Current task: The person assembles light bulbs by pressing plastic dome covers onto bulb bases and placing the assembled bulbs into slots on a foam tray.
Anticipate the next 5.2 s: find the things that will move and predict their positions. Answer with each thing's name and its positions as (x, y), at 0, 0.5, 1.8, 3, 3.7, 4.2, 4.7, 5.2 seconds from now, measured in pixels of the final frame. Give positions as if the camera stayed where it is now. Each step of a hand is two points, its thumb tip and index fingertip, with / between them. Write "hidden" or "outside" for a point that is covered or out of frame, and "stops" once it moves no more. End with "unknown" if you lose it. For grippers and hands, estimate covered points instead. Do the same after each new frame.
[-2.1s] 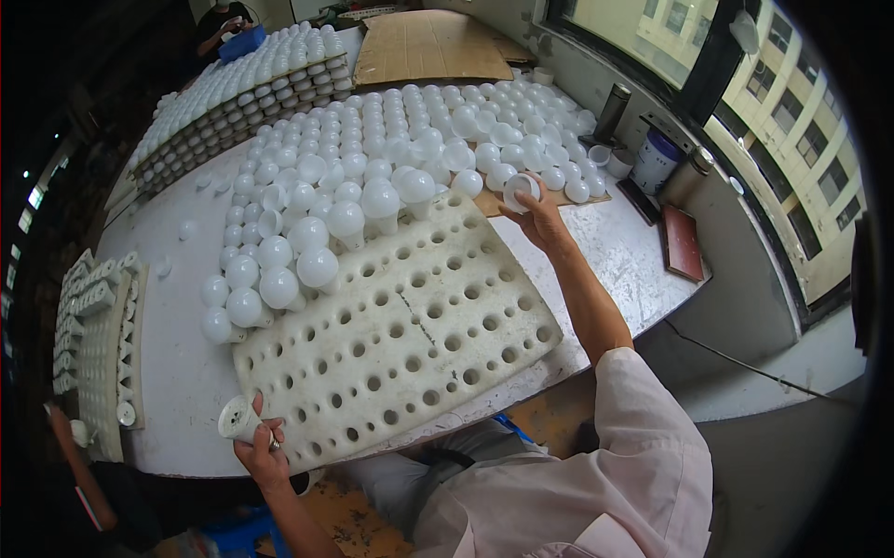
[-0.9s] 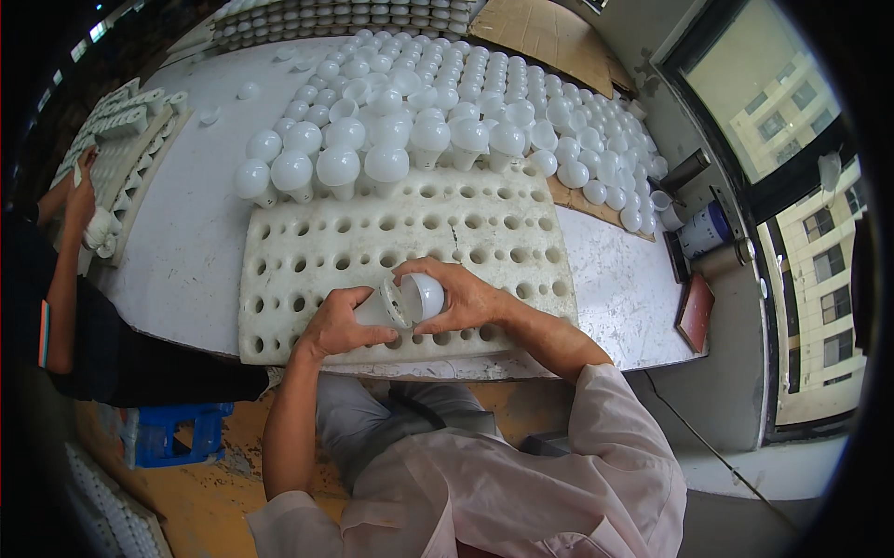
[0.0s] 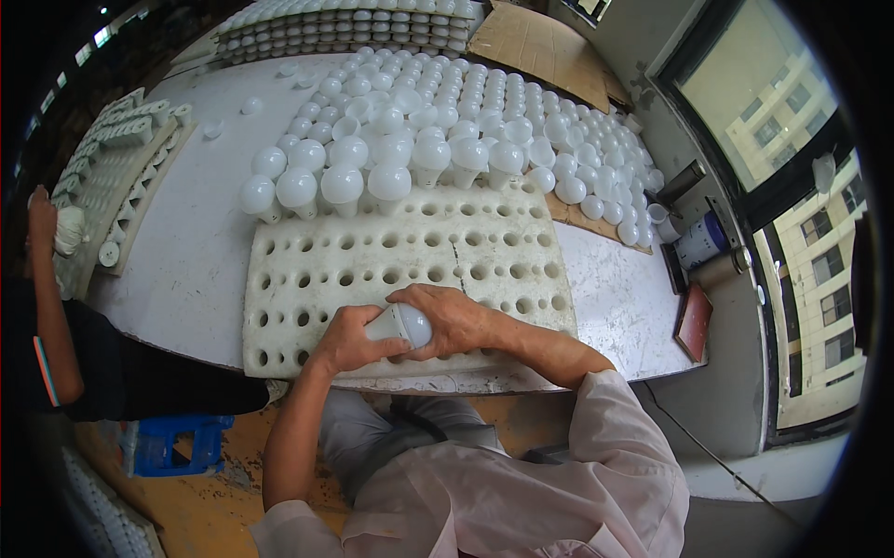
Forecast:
white plastic dome cover: (415, 326) (413, 336) (418, 353) (433, 182) stops
white plastic dome cover: hidden hidden hidden hidden hidden hidden (596, 199) (442, 253)
white bulb base: hidden hidden hidden hidden (240, 222) (240, 222) (241, 207) (328, 267)
left hand: (405, 351)/(391, 332) (410, 348)/(398, 327) (425, 364)/(399, 346) (378, 320)/(373, 313) (380, 325)/(374, 319) (236, 260)/(220, 238) (244, 239)/(226, 235) (325, 321)/(323, 296)
right hand: (410, 354)/(391, 299) (401, 353)/(384, 316) (414, 360)/(399, 345) (452, 188)/(463, 149) (552, 205)/(576, 187) (559, 219)/(569, 196) (577, 198)/(595, 182) (440, 287)/(430, 222)

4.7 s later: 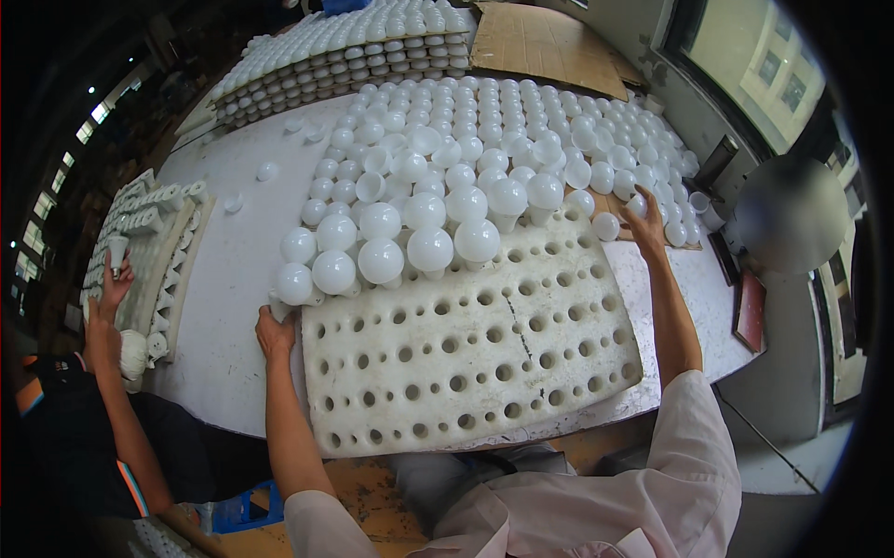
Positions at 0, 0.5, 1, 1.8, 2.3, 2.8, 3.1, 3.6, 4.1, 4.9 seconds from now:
white plastic dome cover: (637, 206) (497, 319) (484, 369) (476, 396) (481, 405) (492, 399) (488, 398) (506, 233) (520, 229) (520, 229)
white bulb base: (279, 310) (391, 418) (456, 410) (456, 415) (465, 425) (475, 427) (479, 451) hidden hidden hidden
white bulb base: hidden hidden hidden hidden hidden hidden hidden hidden (216, 349) (243, 317)
left hand: (290, 314)/(271, 311) (390, 401)/(383, 374) (458, 414)/(451, 392) (472, 417)/(455, 402) (478, 417)/(463, 394) (482, 402)/(481, 404) (453, 411)/(474, 413) (389, 524)/(394, 525) outside (320, 465)/(314, 461)
right hand: (619, 211)/(633, 188) (499, 354)/(478, 288) (485, 404)/(457, 352) (477, 421)/(447, 371) (471, 420)/(450, 394) (482, 416)/(464, 391) (488, 422)/(471, 377) (499, 249)/(497, 203) (556, 248)/(572, 211) (606, 243)/(607, 212)

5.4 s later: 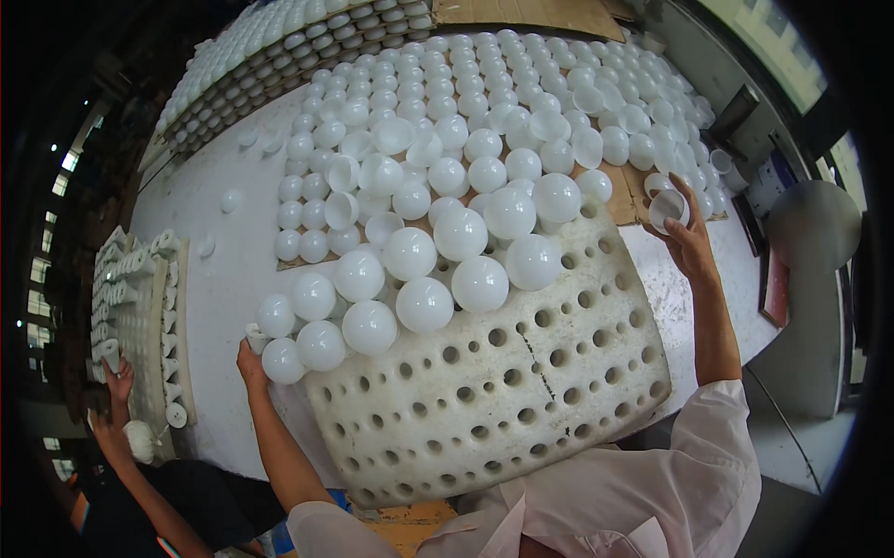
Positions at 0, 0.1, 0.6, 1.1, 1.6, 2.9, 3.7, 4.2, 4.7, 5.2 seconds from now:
white plastic dome cover: (668, 211) (672, 228) (533, 396) (517, 417) (516, 433) (525, 418) (596, 183) stops
white bulb base: (257, 338) (248, 340) (440, 426) (475, 419) (479, 425) (490, 428) hidden hidden hidden hidden
white plastic dome cover: hidden hidden hidden hidden hidden hidden hidden hidden (668, 206) (633, 276)
white bulb base: hidden hidden hidden hidden hidden hidden hidden (211, 439) (211, 439) (276, 375)
left hand: (266, 345)/(251, 339) (261, 344)/(246, 340) (448, 454)/(437, 417) (487, 445)/(477, 413) (495, 445)/(482, 419) (495, 406)/(495, 396) (455, 404)/(451, 392) (455, 407)/(451, 394) (272, 409)/(241, 389) (284, 371)/(264, 360)
right hand: (664, 221)/(664, 178) (666, 252)/(670, 192) (529, 423)/(490, 359) (517, 434)/(478, 383) (514, 443)/(473, 392) (512, 425)/(501, 388) (589, 152)/(595, 117) (609, 186)/(625, 155) (668, 202)/(670, 186) (625, 322)/(619, 229)

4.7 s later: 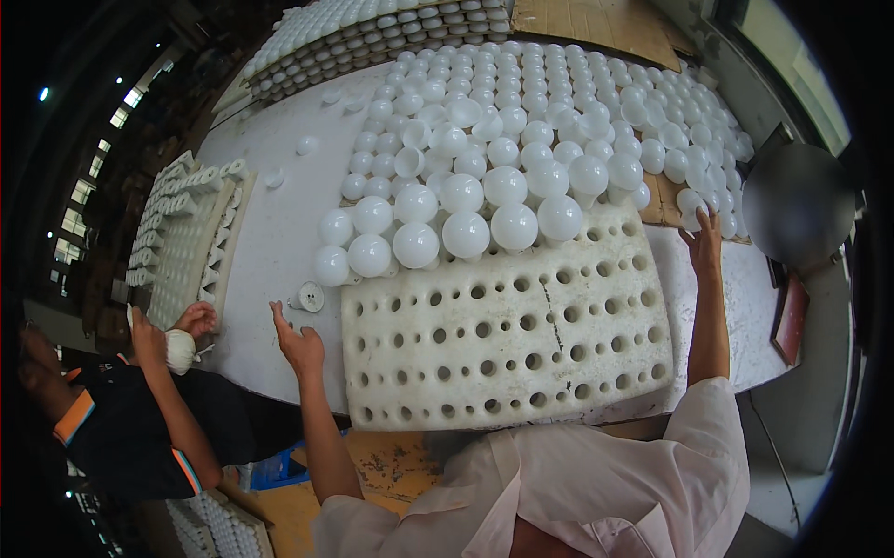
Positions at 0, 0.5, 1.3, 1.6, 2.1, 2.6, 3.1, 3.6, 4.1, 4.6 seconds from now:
white plastic dome cover: (694, 216) (645, 243) (511, 351) (508, 359) (502, 377) (522, 399) (454, 354) (333, 349) stops
white bulb base: (309, 297) (315, 292) (466, 363) (471, 364) (472, 371) (488, 389) (443, 363) (394, 354) (358, 347) (359, 350)
left hand: (301, 329)/(278, 303) (320, 303)/(304, 290) (471, 386)/(473, 371) (477, 387)/(477, 373) (486, 391)/(484, 379) (507, 402)/(503, 386) (446, 370)/(450, 354) (337, 365)/(339, 354) (347, 370)/(348, 359) (355, 372)/(352, 363)
right hand: (693, 211)/(699, 200) (632, 276)/(635, 204) (508, 381)/(482, 325) (506, 385)/(479, 334) (505, 394)/(474, 343) (505, 403)/(491, 384) (464, 367)/(442, 316) (355, 362)/(316, 339) (446, 160)/(425, 127) (453, 151)/(441, 122)

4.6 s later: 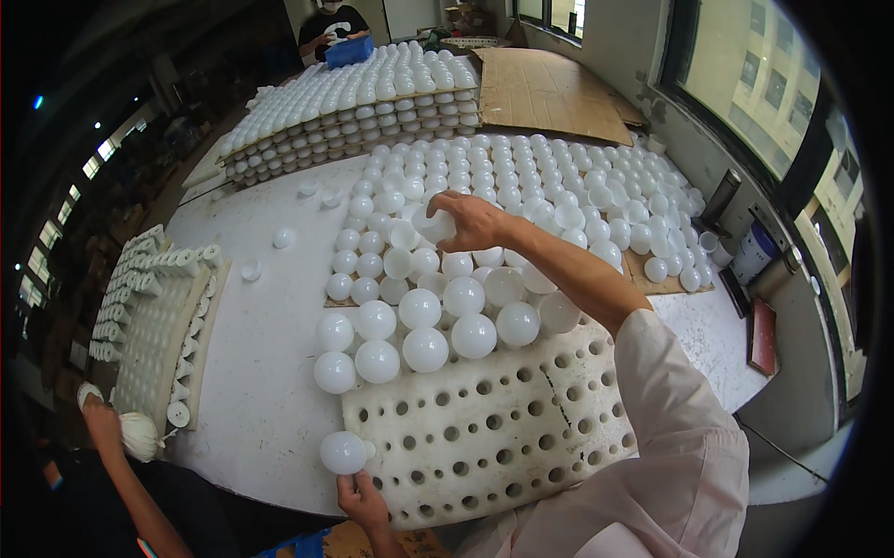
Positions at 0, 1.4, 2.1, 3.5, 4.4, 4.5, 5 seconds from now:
white plastic dome cover: (439, 226) (602, 349) (601, 366) (545, 457) (549, 474) (489, 486) (345, 482)
white bulb base: hidden (287, 405) (242, 444) (515, 465) (518, 480) (481, 483) (367, 476)
left hand: (359, 473)/(354, 463) (288, 459)/(264, 448) (250, 441)/(240, 427) (533, 484)/(524, 466) (542, 498)/(525, 470) (502, 512)/(479, 476) (374, 486)/(340, 469)
right hand: (450, 252)/(437, 222) (599, 366)/(590, 324) (599, 404)/(589, 332) (547, 486)/(518, 440) (549, 501)/(522, 462) (581, 466)/(563, 416) (578, 407)/(570, 364)

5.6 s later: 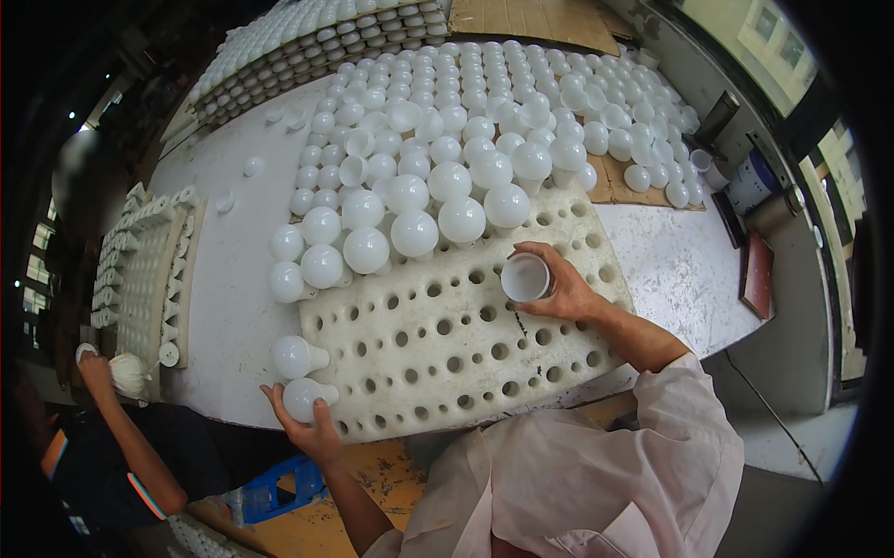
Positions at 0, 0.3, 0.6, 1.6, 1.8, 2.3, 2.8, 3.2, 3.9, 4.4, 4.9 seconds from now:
white plastic dome cover: (525, 278) (532, 280) (532, 271) (546, 269) (542, 270) (520, 277) (510, 321) (510, 340) (503, 364) stops
white bulb base: hidden hidden hidden (241, 329) (241, 329) (244, 335) (439, 382) (468, 366) (473, 373) stops
left hand: (316, 407)/(270, 389) (386, 425)/(393, 409) (709, 496)/(717, 488) (470, 448)/(492, 437) (237, 328)/(231, 302) (257, 341)/(240, 330) (449, 410)/(439, 374) (480, 393)/(476, 364) (486, 398)/(477, 373) stops
right hand: (520, 311)/(515, 250) (527, 312)/(524, 253) (530, 302)/(525, 244) (537, 299)/(540, 238) (534, 299)/(540, 239) (520, 313)/(504, 253) (516, 361)/(486, 301) (516, 378)/(480, 321) (509, 393)/(467, 335) (506, 398)/(464, 339) (511, 403)/(471, 341)

